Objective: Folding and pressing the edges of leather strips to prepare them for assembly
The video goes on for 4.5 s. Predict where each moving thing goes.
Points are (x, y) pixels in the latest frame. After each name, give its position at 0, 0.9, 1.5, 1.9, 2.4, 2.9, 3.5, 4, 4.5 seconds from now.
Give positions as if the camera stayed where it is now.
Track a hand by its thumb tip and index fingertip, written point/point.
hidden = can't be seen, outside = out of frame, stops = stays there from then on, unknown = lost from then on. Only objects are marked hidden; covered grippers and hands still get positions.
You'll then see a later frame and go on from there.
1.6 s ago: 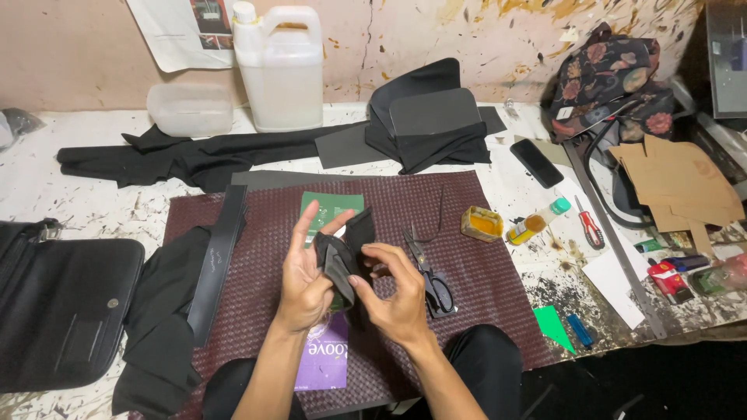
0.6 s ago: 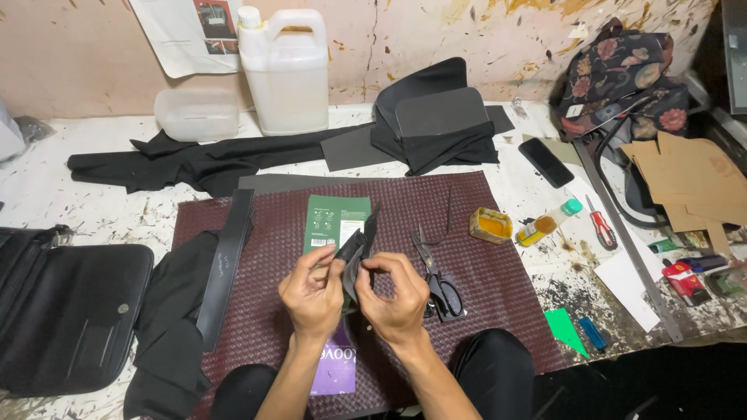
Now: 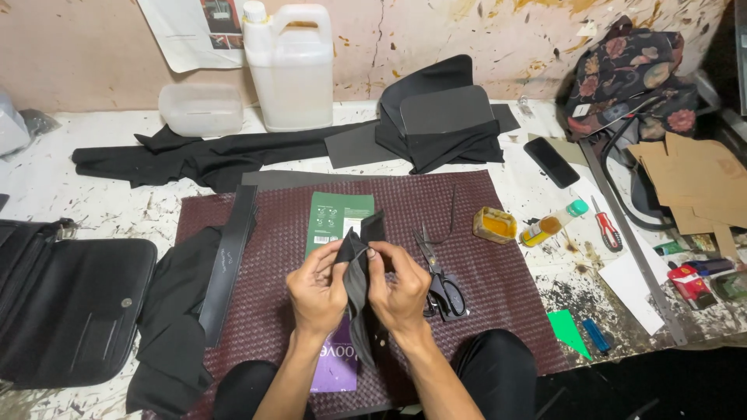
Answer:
black leather zipper panel: (358, 278) (356, 287) (362, 285) (386, 269) (392, 268) (387, 259) (381, 264) (382, 269) (387, 267)
left hand: (344, 260)/(345, 241) (352, 265)/(350, 239) (358, 267)/(354, 255) (364, 299)/(365, 272) (382, 294)/(382, 279) (367, 280)/(375, 266) (367, 281)/(373, 268) (363, 285)/(373, 270) (364, 286)/(375, 264)
right hand: (373, 250)/(369, 247) (375, 254)/(384, 246) (374, 254)/(384, 221) (445, 238)/(447, 228) (425, 244)/(424, 233) (389, 268)/(414, 246) (394, 256)/(390, 233) (397, 261)/(394, 250) (403, 270)/(402, 262)

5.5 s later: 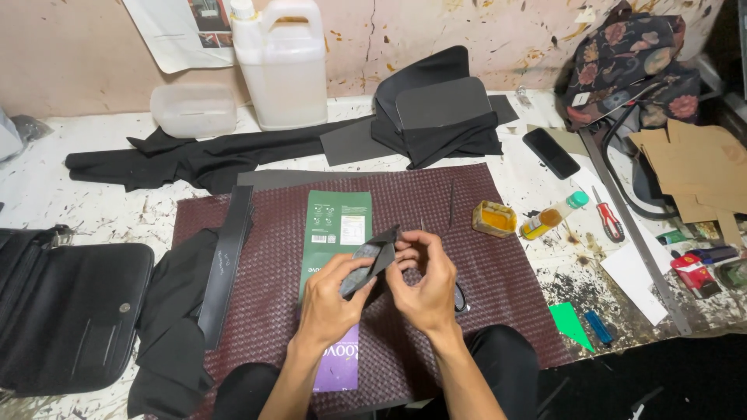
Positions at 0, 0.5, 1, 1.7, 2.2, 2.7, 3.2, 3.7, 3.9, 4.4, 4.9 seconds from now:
black leather zipper panel: (372, 265) (369, 307) (365, 301) (360, 298) (357, 287) (376, 296) (374, 306) (360, 316) (358, 319) (353, 287) (343, 259)
left hand: (370, 285)/(371, 261) (369, 270)/(372, 266) (374, 277)/(372, 277) (353, 266)/(353, 252) (346, 273)/(347, 264) (360, 281)/(364, 258) (362, 289)/(369, 279) (361, 289)/(366, 287) (358, 290)/(366, 287) (345, 271)/(342, 256) (332, 271)/(342, 277)
right hand: (390, 265)/(404, 237) (380, 261)/(391, 241) (377, 264)/(381, 246) (366, 274)/(365, 255) (391, 261)/(404, 237) (379, 255)/(374, 251) (377, 264)/(378, 259) (363, 259)/(369, 264) (363, 259)/(363, 262) (354, 292)/(362, 267) (346, 281)/(349, 260)

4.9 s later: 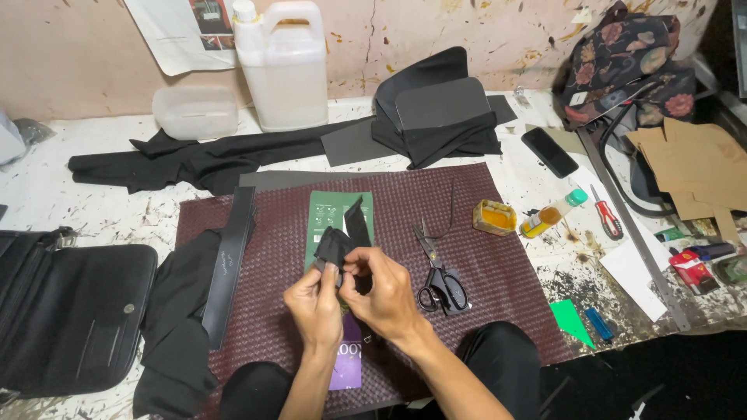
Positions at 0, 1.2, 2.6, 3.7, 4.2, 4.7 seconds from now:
black leather zipper panel: (344, 257) (360, 260) (349, 252) (348, 257) stops
left hand: (334, 269)/(344, 275) (347, 294)/(344, 298) (339, 304)/(333, 292) (336, 319)/(326, 319) (342, 321)/(332, 320) (334, 316)/(334, 318)
right hand: (348, 279)/(350, 258) (368, 278)/(380, 268) (357, 297)/(365, 291) (353, 305)/(362, 296) (348, 306)/(358, 295) (342, 311)/(358, 299)

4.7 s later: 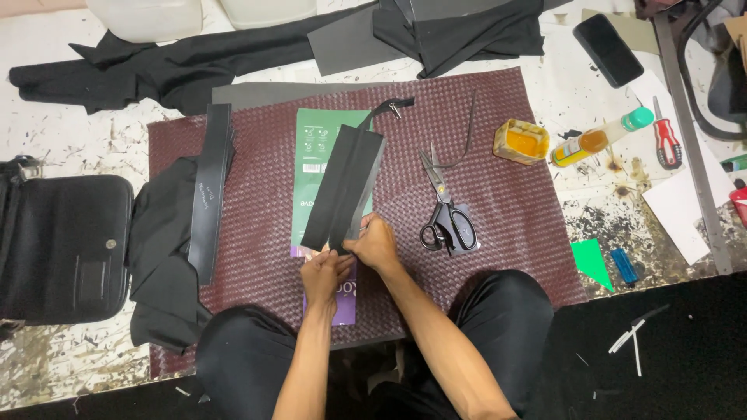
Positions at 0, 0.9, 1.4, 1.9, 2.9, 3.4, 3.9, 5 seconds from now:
left hand: (333, 251)/(335, 251) (334, 232)/(333, 234) (335, 230)/(336, 234) (348, 220)/(334, 224) (334, 217)/(333, 219) (340, 225)/(332, 214) (333, 225)/(335, 219) (341, 252)/(335, 230)
right hand: (342, 244)/(360, 230) (353, 231)/(358, 235) (350, 228)/(360, 238) (349, 224)/(359, 238) (348, 213)/(360, 226) (352, 225)/(362, 229) (356, 228)/(358, 228) (353, 237)/(355, 234)

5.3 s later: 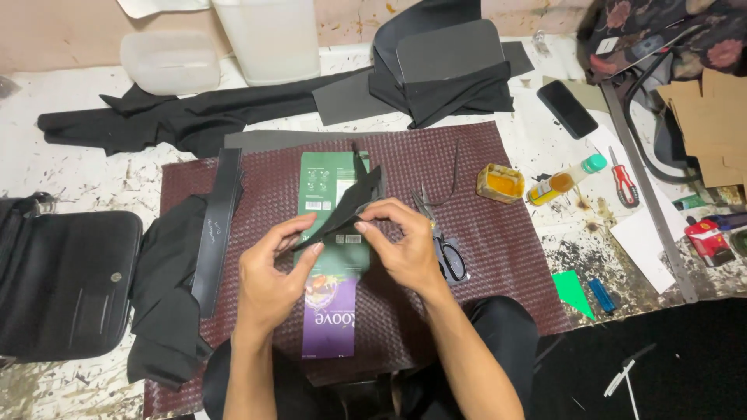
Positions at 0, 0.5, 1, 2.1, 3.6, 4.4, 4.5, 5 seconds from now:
black leather zipper panel: (347, 210) (325, 210) (324, 168) (344, 200) (342, 202) (349, 205) (342, 207) (329, 220)
left hand: (322, 249)/(313, 223) (324, 217)/(321, 214) (335, 173)/(320, 157) (356, 185)/(344, 172) (349, 202)/(328, 182) (371, 231)/(349, 210) (363, 229)/(343, 211) (357, 232)/(332, 217)
right hand: (356, 225)/(360, 222) (339, 218)/(351, 206) (348, 163)/(360, 143) (370, 174)/(382, 173) (372, 228)/(374, 221) (390, 220)/(385, 211) (381, 228)/(380, 207) (364, 256)/(375, 219)

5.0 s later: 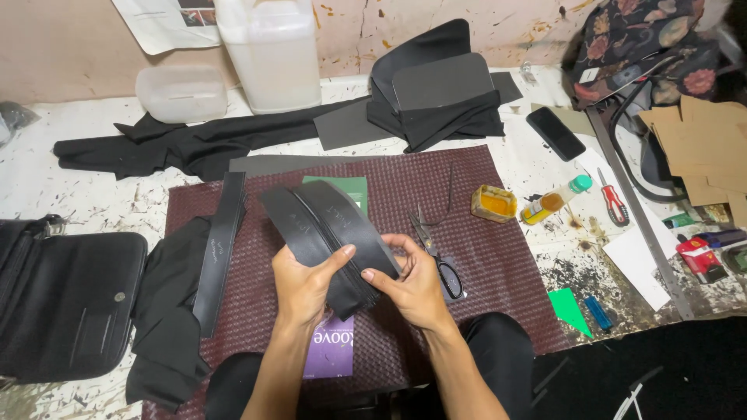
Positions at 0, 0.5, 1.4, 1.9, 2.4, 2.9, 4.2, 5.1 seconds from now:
black leather zipper panel: (331, 241) (327, 228) (330, 251) (334, 255) (344, 247) (346, 259) (372, 237) (350, 278)
left hand: (358, 252)/(334, 238) (356, 253)/(331, 236) (337, 231)/(301, 201) (342, 240)/(307, 207) (357, 259)/(332, 228) (358, 250)/(320, 203) (385, 284)/(368, 241) (329, 277)/(341, 269)
right hand: (365, 275)/(375, 241) (361, 265)/(375, 219) (354, 271)/(367, 220) (352, 269)/(366, 221) (376, 246)/(383, 232) (379, 245)/(379, 240) (404, 203)/(399, 205) (379, 295)/(373, 289)

